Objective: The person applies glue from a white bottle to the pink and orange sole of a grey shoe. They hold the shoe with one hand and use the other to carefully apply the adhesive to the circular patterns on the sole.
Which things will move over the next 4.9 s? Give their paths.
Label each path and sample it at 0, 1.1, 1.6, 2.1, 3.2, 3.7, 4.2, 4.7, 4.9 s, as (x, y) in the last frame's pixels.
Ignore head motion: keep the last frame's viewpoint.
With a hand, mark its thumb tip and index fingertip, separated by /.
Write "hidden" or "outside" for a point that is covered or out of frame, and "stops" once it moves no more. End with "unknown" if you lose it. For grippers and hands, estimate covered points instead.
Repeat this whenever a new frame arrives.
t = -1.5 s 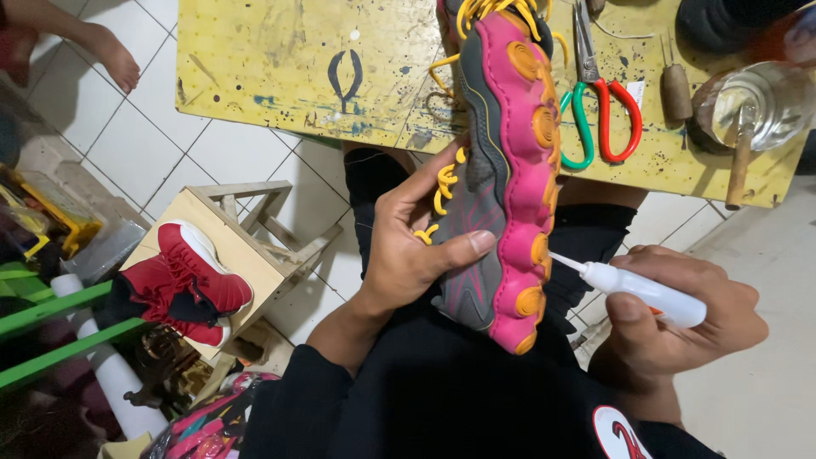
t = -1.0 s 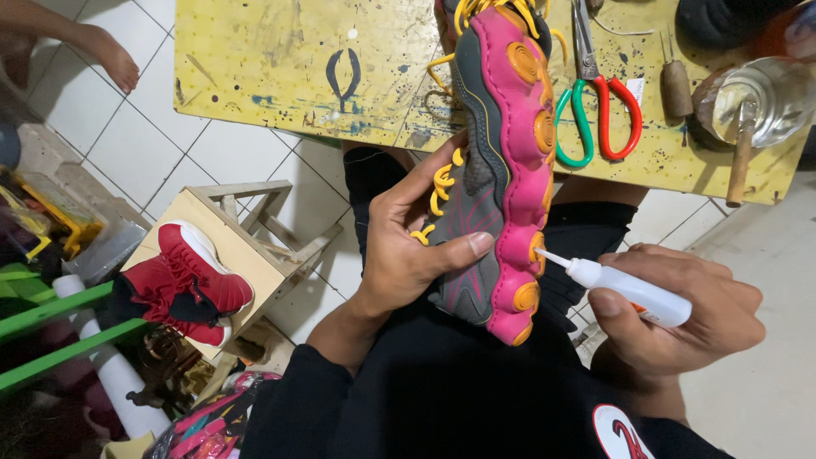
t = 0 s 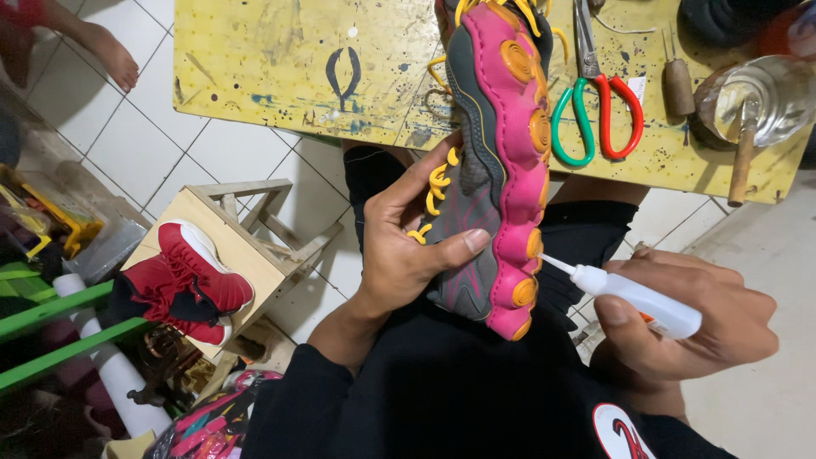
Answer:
grey sneaker with pink and orange sole: (492, 176) (488, 174) (486, 177) (477, 167) (455, 151) (457, 154) (460, 165) (466, 180) (465, 179)
white glue bottle: (635, 298) (632, 297) (648, 305) (615, 304) (582, 290) (599, 291) (619, 289) (636, 299) (632, 299)
left hand: (486, 236)/(456, 137) (487, 240)/(452, 145) (467, 215)/(450, 133) (457, 191)/(442, 122) (444, 180)/(408, 113) (444, 177)/(417, 112) (425, 172)/(424, 125) (412, 156)/(457, 142) (411, 159)/(450, 151)
right hand: (604, 291)/(620, 268) (604, 289)/(620, 269) (619, 303)/(627, 271) (583, 298)/(600, 275) (552, 283)/(576, 270) (570, 286)/(589, 268) (597, 287)/(604, 261) (613, 297)/(618, 261) (608, 297)/(615, 262)

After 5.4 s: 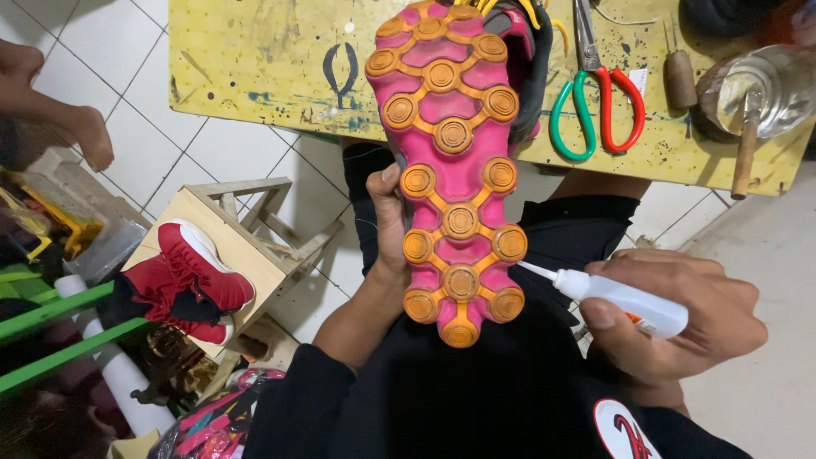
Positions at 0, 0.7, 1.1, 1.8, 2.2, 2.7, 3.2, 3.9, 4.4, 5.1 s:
grey sneaker with pink and orange sole: (451, 173) (448, 176) (450, 177) (445, 173) (462, 178) (473, 172) (472, 179) (507, 189) (522, 237) (516, 236)
white glue bottle: (620, 300) (617, 305) (617, 308) (593, 259) (558, 247) (566, 227) (558, 261) (610, 267) (639, 275) (685, 287)
left hand: (398, 165)/(408, 191) (394, 167)/(424, 159) (397, 166)/(437, 154) (399, 169)/(411, 186) (404, 184)/(427, 152) (413, 171)/(426, 123) (406, 161)/(422, 111) (436, 274)/(404, 132) (493, 350)/(442, 280) (500, 277)/(463, 206)
right hand: (590, 292)/(602, 267) (588, 298)/(599, 271) (588, 304)/(602, 278) (570, 267)/(601, 241) (520, 267)/(526, 238) (541, 240)/(534, 221) (509, 332)/(549, 195) (551, 274)/(603, 222) (555, 310)/(585, 205) (654, 297)/(681, 269)

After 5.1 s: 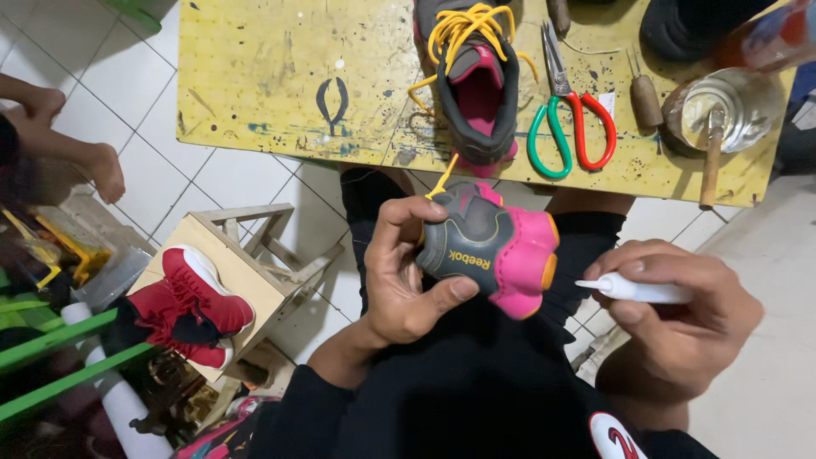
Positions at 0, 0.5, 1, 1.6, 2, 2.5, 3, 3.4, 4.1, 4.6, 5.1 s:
grey sneaker with pink and orange sole: (485, 245) (473, 234) (467, 230) (464, 229) (463, 230) (463, 229) (460, 228) (456, 228) (448, 256) stops
white glue bottle: (644, 289) (629, 274) (620, 277) (622, 279) (618, 279) (619, 279) (628, 281) (607, 285) (617, 290) stops
left hand: (470, 283)/(436, 219) (468, 274)/(427, 218) (467, 273)/(425, 219) (463, 271)/(421, 219) (463, 272)/(420, 218) (463, 272)/(421, 221) (457, 272)/(415, 219) (452, 272)/(412, 221) (424, 313)/(395, 247) stops
right hand: (616, 300)/(641, 273) (572, 287)/(615, 255) (570, 286)/(601, 248) (572, 289)/(601, 244) (569, 292)/(596, 247) (569, 291)/(597, 246) (578, 295)/(604, 248) (560, 299)/(586, 253) (568, 299)/(591, 251) (572, 310)/(588, 255) (574, 307)/(589, 258)

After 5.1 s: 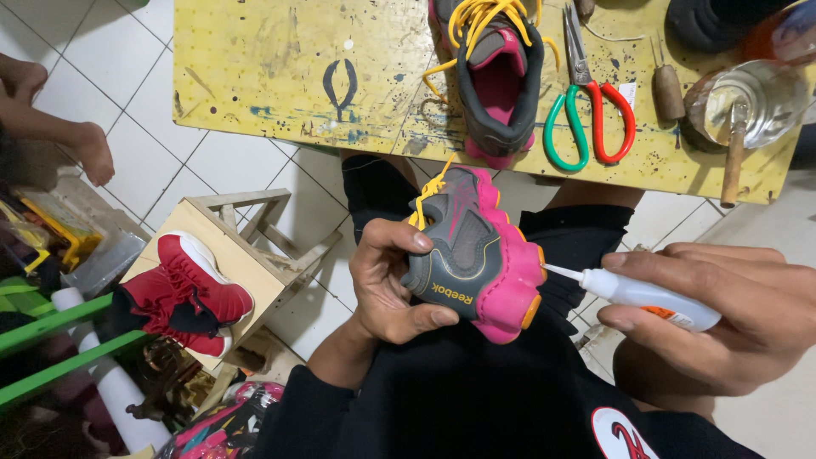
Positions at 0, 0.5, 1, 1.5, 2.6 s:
grey sneaker with pink and orange sole: (474, 252) (472, 249) (462, 225) stops
white glue bottle: (649, 297) (666, 306) (614, 304) (606, 301) (626, 291)
left hand: (450, 315)/(417, 249) (448, 297)/(413, 230) (450, 254)/(406, 191) (445, 249)/(402, 189) (439, 244)/(405, 184)
right hand: (602, 310)/(620, 259) (614, 324)/(636, 264) (566, 311)/(593, 262) (554, 307)/(587, 259) (580, 295)/(611, 256)

